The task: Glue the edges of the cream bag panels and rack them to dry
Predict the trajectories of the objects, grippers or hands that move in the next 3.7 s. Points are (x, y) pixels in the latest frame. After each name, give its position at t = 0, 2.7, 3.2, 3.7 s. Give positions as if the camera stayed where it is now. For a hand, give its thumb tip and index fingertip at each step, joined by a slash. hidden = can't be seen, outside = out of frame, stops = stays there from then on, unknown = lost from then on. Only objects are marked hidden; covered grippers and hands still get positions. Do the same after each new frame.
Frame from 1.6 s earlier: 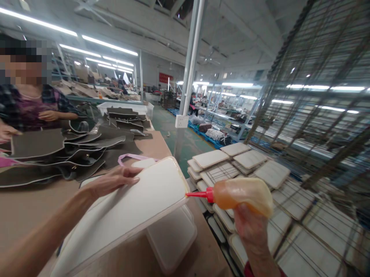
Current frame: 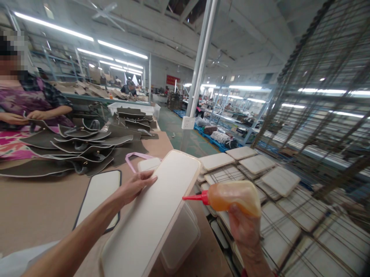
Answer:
amber glue bottle with red nozzle: (230, 197) (236, 179) (254, 182) (271, 184)
cream rounded bag panel: (151, 215) (183, 202) (200, 199) (216, 197)
left hand: (161, 182)/(166, 177) (185, 180)/(189, 176) (200, 182)/(203, 171) (214, 180)/(216, 172)
right hand: (230, 201)/(237, 190) (235, 181)/(248, 173) unknown

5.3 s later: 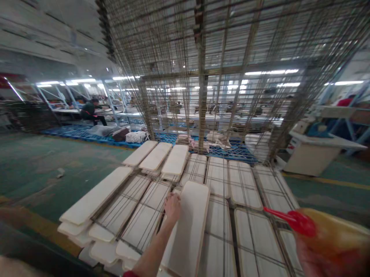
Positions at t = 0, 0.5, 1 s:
amber glue bottle with red nozzle: hidden (308, 223) outside
left hand: (177, 207)/(181, 200) (145, 236)/(134, 231) (163, 274)/(156, 272)

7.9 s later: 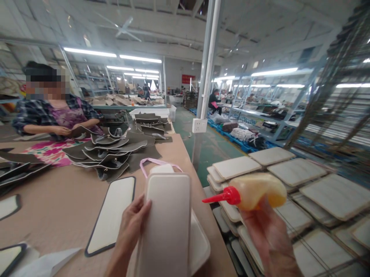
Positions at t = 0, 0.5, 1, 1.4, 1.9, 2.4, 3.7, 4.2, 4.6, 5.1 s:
amber glue bottle with red nozzle: (253, 192) (284, 198) (284, 217) (280, 217) (280, 213) (276, 215) (268, 224) (268, 229) (273, 231) (276, 223)
cream rounded bag panel: (166, 229) outside outside outside outside outside (112, 275) (112, 271) (114, 262) (133, 254)
left hand: (153, 199)/(151, 193) (175, 245)/(194, 236) (175, 268)/(192, 253) (176, 270)/(194, 252) (173, 250)/(191, 240) (171, 241)/(190, 233) (163, 218)/(178, 213) (159, 216)/(173, 207) (156, 206)/(167, 197) (158, 194)/(166, 183)
right hand: (260, 189)/(254, 178) (298, 217)/(276, 169) (301, 238)/(276, 192) (297, 236)/(274, 194) (288, 228)/(269, 193) (284, 232)/(263, 177) (279, 245)/(265, 185) (269, 252)/(256, 198) (278, 250)/(262, 195) (272, 231)/(286, 214)

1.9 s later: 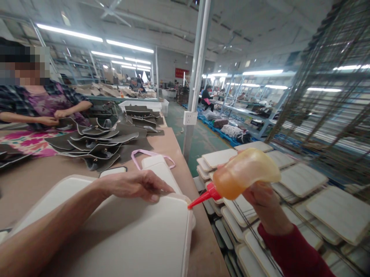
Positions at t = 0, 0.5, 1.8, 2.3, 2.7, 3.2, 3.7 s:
amber glue bottle with red nozzle: (242, 175) (240, 177) (235, 186) (235, 189) (237, 190) (242, 187) (241, 180)
cream rounded bag panel: (110, 235) (110, 236) (113, 228) (112, 225) (113, 221) (129, 218) (148, 208)
left hand: (163, 205)/(178, 203) (161, 201)/(177, 198) (155, 188)/(168, 187) (152, 187)/(164, 182) (149, 181)/(159, 175) (150, 173)/(158, 165) (156, 174)/(160, 165)
right hand: (244, 182)/(237, 163) (242, 185)/(235, 154) (239, 195)/(237, 160) (233, 202)/(230, 171) (238, 199)/(234, 168) (239, 193)/(250, 181) (240, 183)/(244, 177)

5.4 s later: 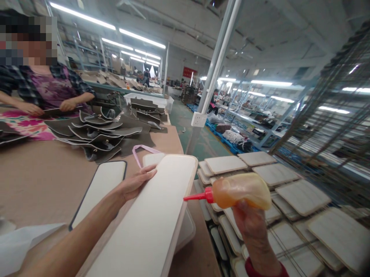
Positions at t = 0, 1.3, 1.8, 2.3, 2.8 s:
amber glue bottle with red nozzle: hidden (234, 198) (233, 202) (232, 208) hidden
cream rounded bag panel: (151, 219) (151, 220) (151, 218) (151, 213) (151, 205)
left hand: (161, 173)/(165, 163) (160, 165)/(165, 159) (161, 165)/(165, 159) (159, 162)/(163, 157) (155, 161)/(158, 157)

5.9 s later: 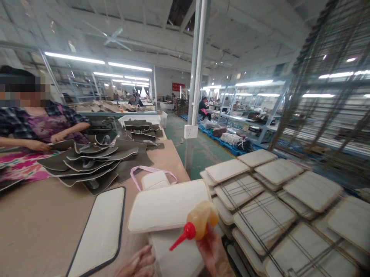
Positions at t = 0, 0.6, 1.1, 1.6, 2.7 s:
amber glue bottle with red nozzle: (200, 220) (224, 203) (250, 185) (245, 189) (249, 207)
cream rounded bag panel: (171, 205) (156, 215) (129, 242) (120, 255) (115, 249)

